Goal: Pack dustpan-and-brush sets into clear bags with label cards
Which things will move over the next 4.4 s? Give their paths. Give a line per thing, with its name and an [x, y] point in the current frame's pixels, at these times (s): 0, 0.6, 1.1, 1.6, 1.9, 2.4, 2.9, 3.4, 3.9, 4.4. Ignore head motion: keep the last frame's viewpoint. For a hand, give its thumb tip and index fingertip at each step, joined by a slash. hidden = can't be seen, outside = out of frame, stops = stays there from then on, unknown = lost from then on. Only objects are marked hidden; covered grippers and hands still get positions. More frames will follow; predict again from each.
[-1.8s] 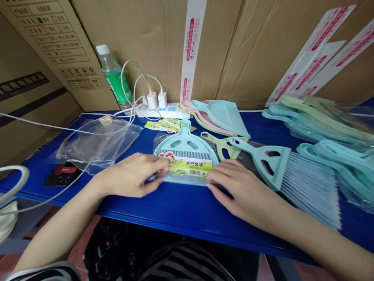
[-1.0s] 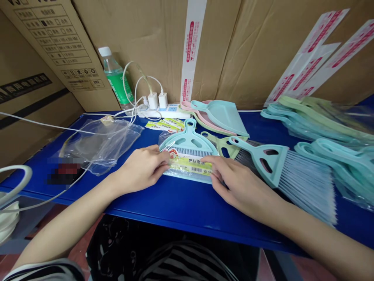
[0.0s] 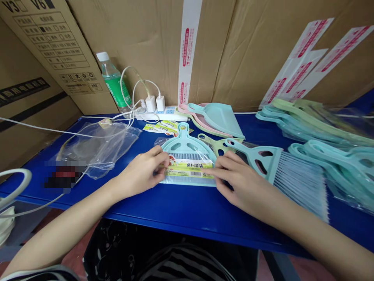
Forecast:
left hand: [160, 168]/[166, 170] [160, 170]/[181, 173] [152, 171]/[162, 172] [163, 167]/[153, 173] [166, 170]/[179, 169] [163, 170]/[181, 166] [160, 174]/[168, 171] [160, 169]/[160, 170] [164, 170]/[166, 172] [156, 165]/[162, 162]
right hand: [215, 172]/[199, 175] [210, 176]/[194, 175] [224, 174]/[209, 181] [212, 170]/[200, 171] [203, 175]/[189, 165] [202, 176]/[195, 169] [215, 171]/[213, 176] [216, 168]/[218, 177] [210, 173]/[220, 179] [219, 164]/[216, 170]

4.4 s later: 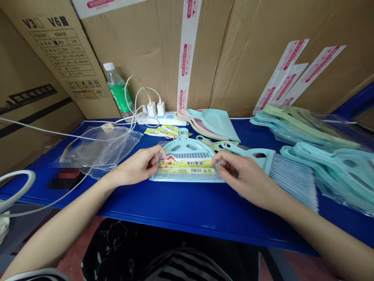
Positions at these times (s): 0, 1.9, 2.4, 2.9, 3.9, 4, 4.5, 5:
bagged light blue dustpan set with label card: [186, 158] hidden hidden outside stops
light blue dustpan: [218, 123] [218, 123] [218, 123] [218, 123] [223, 119] [222, 118] [222, 118] [198, 119]
left hand: [158, 165]/[164, 163] [175, 179]/[182, 186] [176, 180]/[182, 187] [180, 176]/[184, 182] [221, 132]/[219, 135] [222, 132]/[219, 135] [221, 131]/[218, 132] [195, 135]/[188, 138]

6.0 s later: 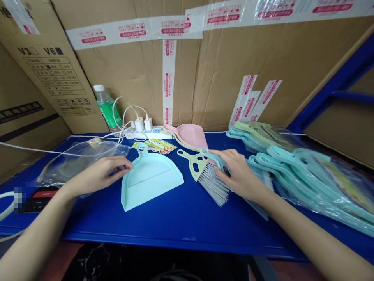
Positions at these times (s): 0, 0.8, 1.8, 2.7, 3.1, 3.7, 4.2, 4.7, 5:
light blue dustpan: [151, 179] [155, 191] [159, 193] [156, 193] stops
light blue hand brush: [234, 173] [222, 176] [211, 171] [222, 173] [220, 170] [227, 175] [223, 175] [228, 175] [228, 178]
pink hand brush: hidden hidden [232, 192] [232, 192] [232, 192] hidden hidden [219, 180] [218, 181]
green hand brush with gray bristles: [202, 170] [202, 170] [202, 170] [202, 170] [202, 170] [202, 170] [194, 172] [191, 170] [190, 170]
left hand: [130, 171]/[134, 174] [137, 174]/[144, 176] [139, 176]/[149, 175] [135, 175]/[146, 174] stops
right hand: [215, 164]/[204, 153] [199, 157]/[185, 147] [188, 152]/[179, 146] [197, 158]/[186, 150] [197, 152]/[185, 145] [204, 158]/[203, 154] [194, 156]/[190, 152] [200, 154]/[192, 148] [195, 160]/[188, 155]

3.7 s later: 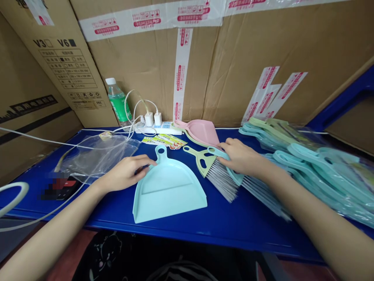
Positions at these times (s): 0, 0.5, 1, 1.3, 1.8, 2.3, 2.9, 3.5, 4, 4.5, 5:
light blue dustpan: [168, 187] [167, 188] [168, 187] [168, 187] [167, 187] [170, 189] [173, 191] [176, 192] stops
light blue hand brush: [241, 172] [238, 171] [243, 172] [243, 174] [241, 172] [241, 172] [241, 172] [239, 172] [237, 164] [240, 163] [241, 163]
green hand brush with gray bristles: [209, 167] [205, 168] [203, 166] stops
left hand: [148, 168]/[157, 168] [147, 168]/[157, 168] [147, 168]/[157, 168] [148, 168]/[158, 168] [148, 168]/[158, 168] [150, 169]/[159, 169] [151, 170]/[163, 168] [149, 167]/[161, 165] [133, 153]/[139, 153] [128, 152]/[134, 150] [122, 155]/[123, 150]
right hand: [217, 154]/[214, 150] [206, 152]/[201, 148] [213, 150]/[204, 144] [208, 156]/[200, 151] [209, 152]/[200, 148] [209, 152]/[201, 148] [211, 153]/[202, 150] [208, 153]/[200, 150] [204, 163]/[193, 161] [205, 161]/[198, 161] [205, 161]/[196, 158]

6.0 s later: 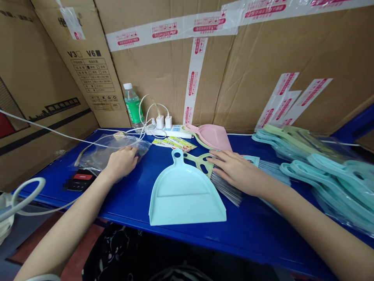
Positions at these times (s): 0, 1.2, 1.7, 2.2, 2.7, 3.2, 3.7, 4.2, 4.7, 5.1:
light blue dustpan: [185, 193] [185, 193] [185, 193] [185, 193] [185, 193] [185, 193] [188, 202] [192, 204] [191, 203] [188, 201]
light blue hand brush: [255, 170] [254, 170] [254, 171] [254, 178] [256, 174] [262, 178] [245, 182] [228, 203] [193, 192] [191, 195]
pink hand brush: hidden hidden hidden [243, 181] [250, 181] [250, 181] [251, 198] [245, 172] stops
left hand: [135, 157]/[136, 154] [129, 150]/[130, 138] [133, 157]/[136, 151] [134, 156]/[136, 152] [134, 157]/[136, 153] [145, 158]/[150, 153] [163, 175]/[168, 183] [171, 205]/[166, 207] [156, 158]/[149, 173] [158, 159]/[156, 173]
right hand: [213, 167]/[204, 163] [208, 171]/[202, 166] [209, 171]/[201, 165] [220, 158]/[213, 154] [227, 155]/[219, 154] [225, 157]/[221, 155] [211, 158]/[204, 151] [191, 181]/[178, 173] [160, 182]/[152, 172] [170, 189]/[160, 177]

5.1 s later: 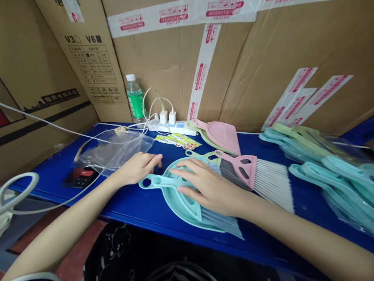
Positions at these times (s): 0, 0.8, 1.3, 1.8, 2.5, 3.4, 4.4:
light blue dustpan: [193, 200] [199, 202] stops
left hand: [163, 156]/[159, 171] [169, 175]/[167, 175] [170, 182]/[161, 185] [171, 183]/[162, 185] [170, 184]/[160, 185] [172, 185]/[159, 184] [173, 185]/[161, 187]
right hand: [176, 189]/[165, 176] [182, 207]/[175, 173] [187, 212]/[178, 174] unknown

